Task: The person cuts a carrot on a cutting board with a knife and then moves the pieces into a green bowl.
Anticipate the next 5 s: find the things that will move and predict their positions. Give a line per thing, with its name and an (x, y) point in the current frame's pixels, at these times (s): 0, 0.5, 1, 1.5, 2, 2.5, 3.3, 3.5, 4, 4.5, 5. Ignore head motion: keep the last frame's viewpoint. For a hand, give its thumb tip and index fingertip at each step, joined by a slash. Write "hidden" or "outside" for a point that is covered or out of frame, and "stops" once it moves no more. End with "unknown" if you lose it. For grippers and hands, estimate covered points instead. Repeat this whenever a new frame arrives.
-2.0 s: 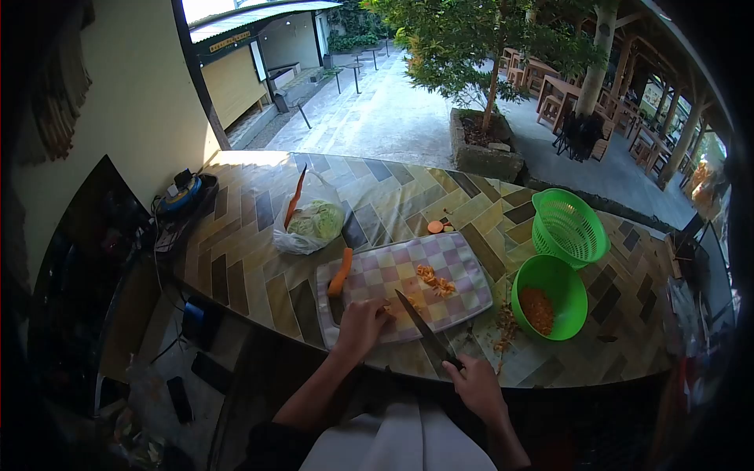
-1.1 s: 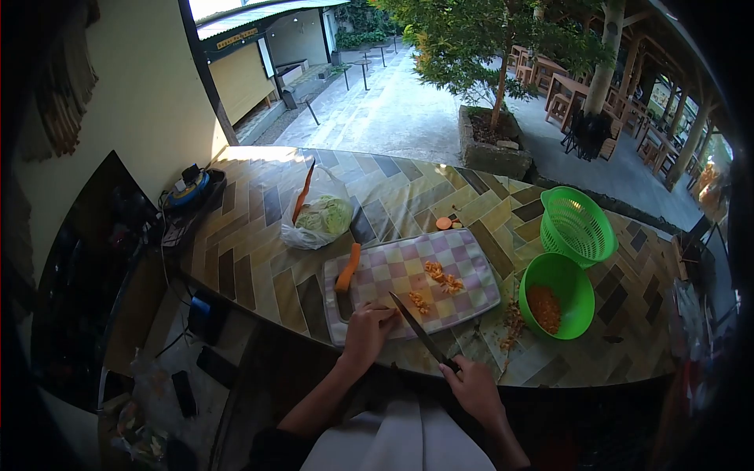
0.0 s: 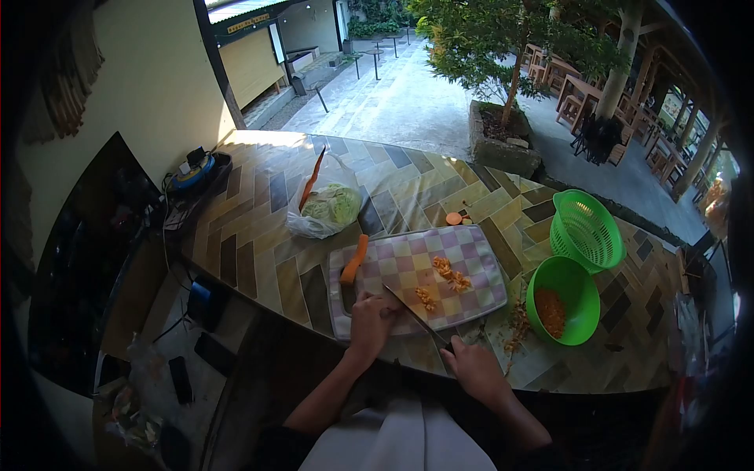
kitchen knife with black handle: (423, 324) (427, 329) (429, 325) (423, 326) (425, 323) (441, 322) (450, 339) (453, 341) (465, 338) (486, 326) (483, 327)
left hand: (394, 313)/(396, 304) (394, 313)/(396, 306) (397, 313)/(385, 306) (388, 313)/(383, 304) (395, 311)/(388, 307) (406, 304)/(397, 288) (431, 344)/(432, 314) (423, 321)/(421, 303) (414, 299)/(416, 290) (441, 281)/(453, 279) (449, 271)/(454, 266)
right hand: (442, 353)/(458, 353) (447, 359)/(463, 359) (448, 352)/(462, 354) (443, 356)/(459, 356) (442, 351)/(457, 351) (455, 359)/(469, 355) (460, 370)/(475, 364) (463, 373)/(479, 366) (476, 374)/(488, 372) (492, 363)/(499, 366) (488, 361)/(495, 365)

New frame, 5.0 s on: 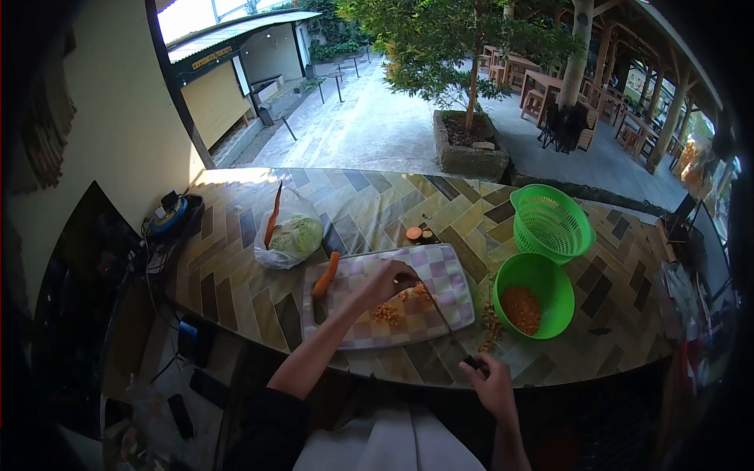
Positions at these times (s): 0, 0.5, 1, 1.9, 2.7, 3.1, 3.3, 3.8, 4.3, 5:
kitchen knife with black handle: (451, 333) (407, 345) (397, 347) (394, 348) (399, 350) stops
small bunch of carrot strips: (406, 292) (354, 306) (351, 319) (352, 323) (353, 321) stops
left hand: (412, 285)/(417, 279) (357, 310)/(359, 302) (351, 321)/(350, 309) (351, 331)/(347, 321) (350, 321)/(348, 311) (346, 326)/(351, 315) (344, 330)/(354, 315) (345, 328)/(350, 316) (356, 328)/(352, 314) (352, 330)/(354, 314)
right hand: (460, 366)/(470, 368) (428, 374)/(441, 374) (418, 377)/(429, 377) (416, 377)/(429, 376) (424, 379)/(435, 379) (424, 379)/(435, 379) (421, 378)/(431, 378) (424, 377)/(434, 377) stops

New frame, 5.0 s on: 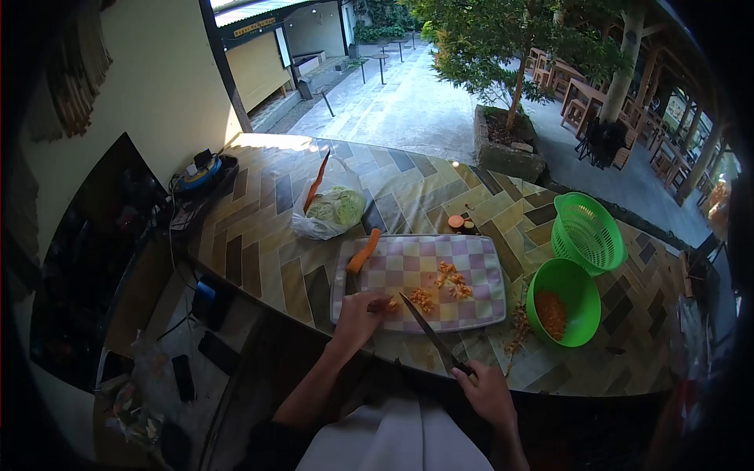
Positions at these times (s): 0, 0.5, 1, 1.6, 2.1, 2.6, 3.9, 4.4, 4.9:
left hand: (384, 311)/(388, 295) (383, 299)/(388, 285) (383, 295)/(393, 284) (389, 308)/(394, 298) (393, 309)/(399, 300) (399, 312)/(398, 305) (392, 308)/(392, 299) (398, 298)/(401, 285) (393, 290)/(392, 280)

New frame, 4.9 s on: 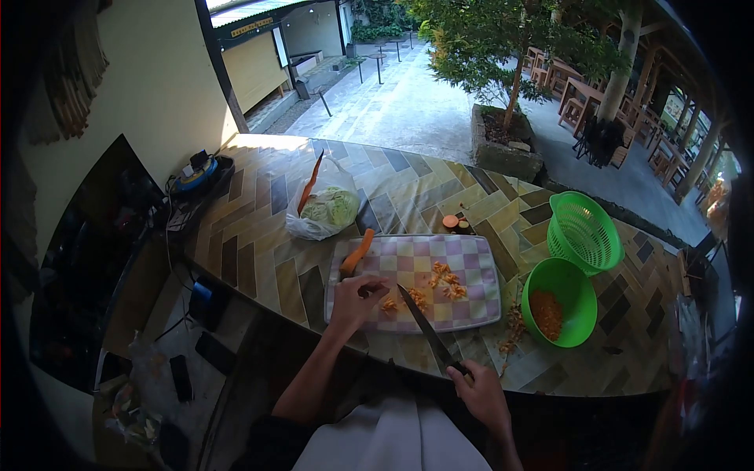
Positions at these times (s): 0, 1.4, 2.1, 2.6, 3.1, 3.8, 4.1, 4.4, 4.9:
kitchen knife with black handle: (432, 337) (429, 338) (429, 338) (425, 341) (420, 341) (420, 342) (418, 342) (413, 341) (411, 332)
left hand: (386, 291)/(386, 281) (391, 316)/(394, 308) (384, 320)/(389, 313) (382, 316)/(386, 308) (377, 316)/(378, 305) (381, 312)/(387, 298) stops
right hand: (451, 369)/(456, 377) (452, 373)/(457, 381) (450, 374)/(456, 379) (447, 376)/(453, 381) (440, 377)/(448, 383) (436, 376)/(447, 382) (431, 376)/(444, 385) (422, 375)/(436, 382) (425, 367)/(436, 373)

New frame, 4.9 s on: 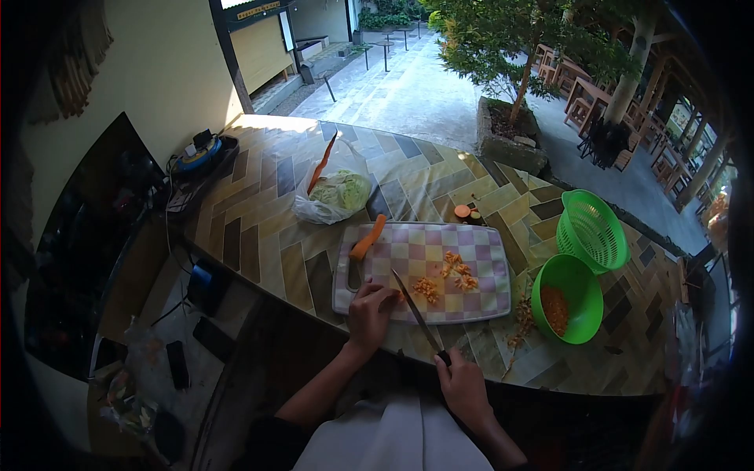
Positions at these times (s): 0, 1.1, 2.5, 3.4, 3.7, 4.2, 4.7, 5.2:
kitchen knife with black handle: (423, 323) (418, 311) (409, 314) (439, 319) (441, 319) (436, 322) (449, 330) (463, 331)
small bunch of carrot strips: (398, 297) (396, 295) (396, 294) (413, 286) hidden hidden hidden hidden
left hand: (397, 298)/(395, 292) (390, 298)/(394, 292) (386, 298)/(392, 291) (409, 288)/(411, 281) (411, 289)/(413, 279) (421, 288)/(415, 263) (431, 288)/(423, 257) (421, 275)/(418, 270)
right hand: (437, 359)/(447, 365) (428, 344)/(441, 350) (416, 349)/(428, 355) (447, 351)/(459, 356) (450, 352)/(461, 356) (447, 358)/(461, 356) (464, 369)/(479, 365) (479, 376)/(491, 374)

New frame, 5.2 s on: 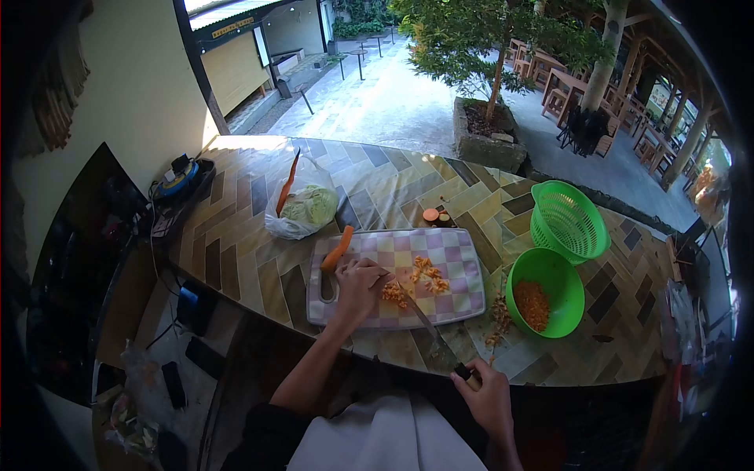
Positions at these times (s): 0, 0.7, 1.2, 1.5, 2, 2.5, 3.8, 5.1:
kitchen knife with black handle: (434, 333) (458, 330) (455, 331) (460, 329) (429, 337) (415, 335) (412, 348) (415, 342)
small bunch of carrot strips: hidden (419, 273) (417, 275) (419, 271) (377, 287) (371, 299) stops
left hand: (390, 281)/(387, 277) (415, 278)/(421, 272) (415, 282)/(417, 274) (418, 277)/(418, 271) (375, 292)/(374, 285) (363, 304)/(371, 293) (368, 308)/(373, 301) (370, 296)/(372, 289)
right hand: (452, 377)/(467, 375) (467, 374)/(476, 375) (466, 373)/(474, 376) (468, 372)/(475, 373) (445, 372)/(456, 369) (432, 370)/(442, 370) (434, 383)/(446, 382) (435, 376)/(445, 377)

